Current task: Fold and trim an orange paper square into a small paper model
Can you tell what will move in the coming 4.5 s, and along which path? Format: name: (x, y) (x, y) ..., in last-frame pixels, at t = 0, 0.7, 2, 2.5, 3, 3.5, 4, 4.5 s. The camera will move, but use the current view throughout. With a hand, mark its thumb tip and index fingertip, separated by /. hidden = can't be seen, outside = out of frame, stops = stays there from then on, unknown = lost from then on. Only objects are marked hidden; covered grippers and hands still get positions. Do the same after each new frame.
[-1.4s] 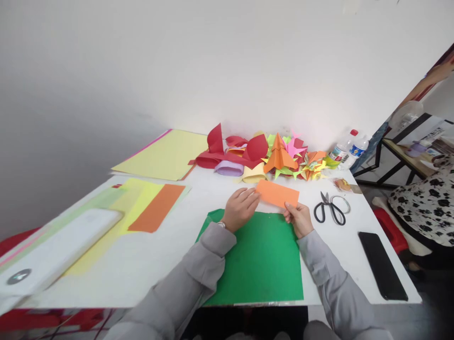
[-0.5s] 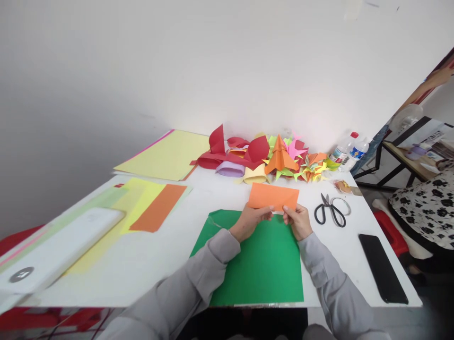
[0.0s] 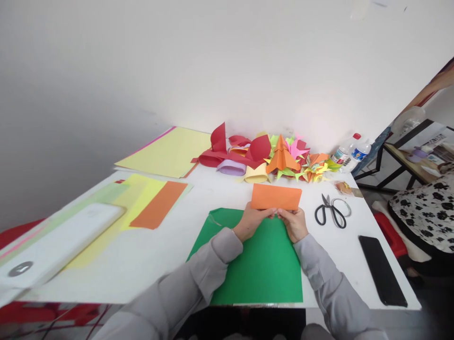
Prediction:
small orange folding paper: (276, 197) (276, 198) (271, 194) (278, 198) (281, 198) (279, 199) (281, 199) (287, 196)
left hand: (278, 209)/(274, 209) (279, 210)/(274, 208) (274, 207)/(269, 207) (276, 211)/(272, 208) (277, 209)/(273, 208) (278, 214)/(275, 209) (276, 212)/(275, 206) (272, 207)/(271, 199)
right hand: (278, 210)/(281, 209) (278, 210)/(284, 208) (287, 207)/(289, 199) (279, 210)/(283, 206) (281, 209)/(283, 201) (278, 211)/(281, 200) (280, 210)/(285, 197) (286, 206)/(291, 197)

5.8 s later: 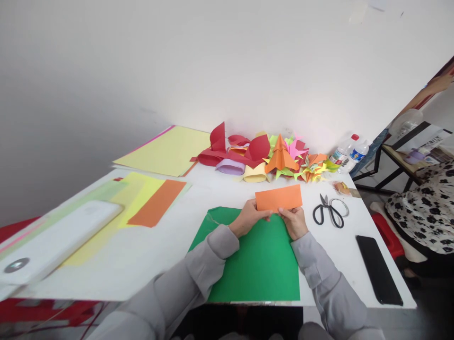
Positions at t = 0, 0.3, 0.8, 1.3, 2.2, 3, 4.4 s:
small orange folding paper: (278, 198) (280, 198) (277, 199) (279, 200) (284, 197) (298, 192) (272, 197)
left hand: (275, 212)/(273, 208) (277, 214)/(275, 208) (274, 213)/(272, 207) (276, 214)/(273, 208) (272, 214)/(274, 202) (269, 207)/(267, 195) (268, 210)/(264, 207)
right hand: (279, 209)/(282, 207) (275, 213)/(276, 206) (281, 209)/(284, 206) (276, 212)/(280, 208) (280, 209)/(285, 197) (292, 202)/(296, 200) (292, 207)/(295, 201)

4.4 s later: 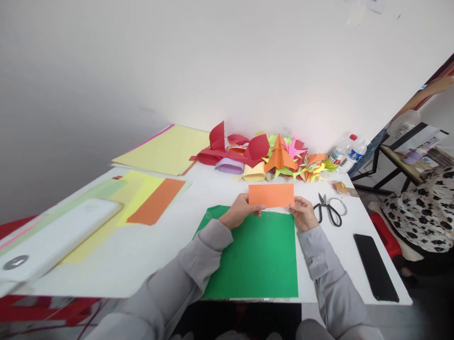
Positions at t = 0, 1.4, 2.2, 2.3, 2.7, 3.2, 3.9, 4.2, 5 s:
small orange folding paper: (271, 195) (275, 209) (278, 201) (278, 202) (280, 204) (282, 208) (277, 213) (278, 224) (277, 225)
left hand: (267, 208)/(263, 205) (271, 206)/(272, 210) (272, 208)/(272, 210) (272, 207)/(270, 209) (275, 211)/(272, 214) (277, 215)/(273, 219) (274, 208)/(275, 211) (276, 216)/(275, 220) (276, 214)/(276, 215)
right hand: (290, 205)/(294, 200) (279, 209)/(278, 207) (282, 206)/(277, 205) (290, 202)/(278, 200) (282, 206)/(281, 201) (282, 205)/(283, 207) (280, 207)/(280, 208) (277, 212)/(277, 210) (277, 210)/(277, 211)

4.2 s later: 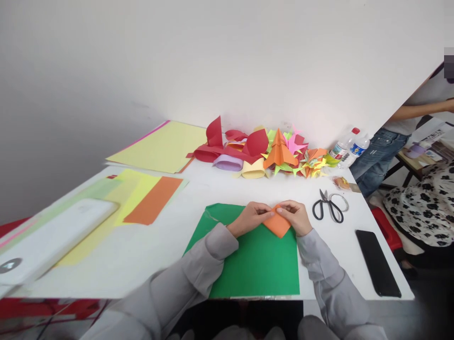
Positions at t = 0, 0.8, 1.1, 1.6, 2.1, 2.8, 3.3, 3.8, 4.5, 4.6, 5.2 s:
left hand: (276, 214)/(275, 218) (276, 212)/(276, 213) (275, 209)/(274, 209) stops

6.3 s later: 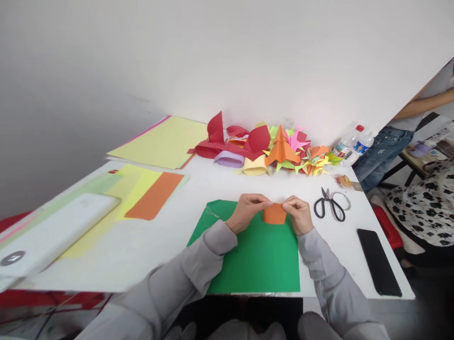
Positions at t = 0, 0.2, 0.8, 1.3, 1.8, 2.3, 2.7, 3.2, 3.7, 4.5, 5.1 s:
small orange folding paper: (275, 213) (275, 215) (274, 213) (274, 211) (276, 211) (276, 208) (279, 207) (281, 206) (272, 212) (271, 212) (270, 217)
left hand: (273, 203)/(271, 206) (273, 201)/(271, 205) (278, 207)/(273, 212) (274, 201)/(261, 211) (274, 200)/(266, 210) (276, 204)/(263, 214) (275, 205)/(267, 212) (276, 206)/(271, 210) (277, 205)/(276, 210) (275, 204)/(274, 210) (277, 208)/(274, 213)
right hand: (282, 205)/(285, 207) (283, 204)/(285, 207) (283, 204)/(286, 208) (285, 201)/(287, 204) (286, 201)/(288, 203) (287, 200)/(289, 203) (290, 198)/(291, 202) (292, 196)/(294, 201) (279, 204)/(281, 207) (278, 206)/(280, 206) (276, 207)/(278, 210)

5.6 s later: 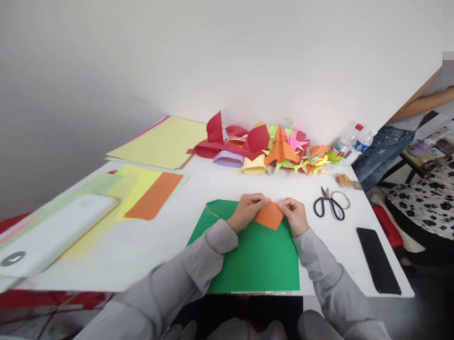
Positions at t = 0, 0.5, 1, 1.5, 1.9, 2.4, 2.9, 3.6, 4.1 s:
small orange folding paper: (270, 215) (273, 212) (276, 209) (277, 206) (278, 204) (276, 207) (277, 221) (275, 227) (273, 223)
left hand: (272, 200)/(268, 208) (271, 199)/(265, 207) (272, 201)/(270, 207) (271, 200)/(270, 204) (270, 196)/(268, 197) (274, 201)/(273, 205) (277, 212)/(273, 218) (278, 212)/(271, 217) (276, 210)/(272, 214)
right hand: (277, 204)/(279, 208) (282, 201)/(283, 206) (285, 199)/(287, 203) (286, 198)/(288, 202) (288, 197)/(289, 201) (286, 198)/(287, 202) (279, 203)/(279, 206) (274, 208)/(277, 213) (275, 206)/(278, 212)

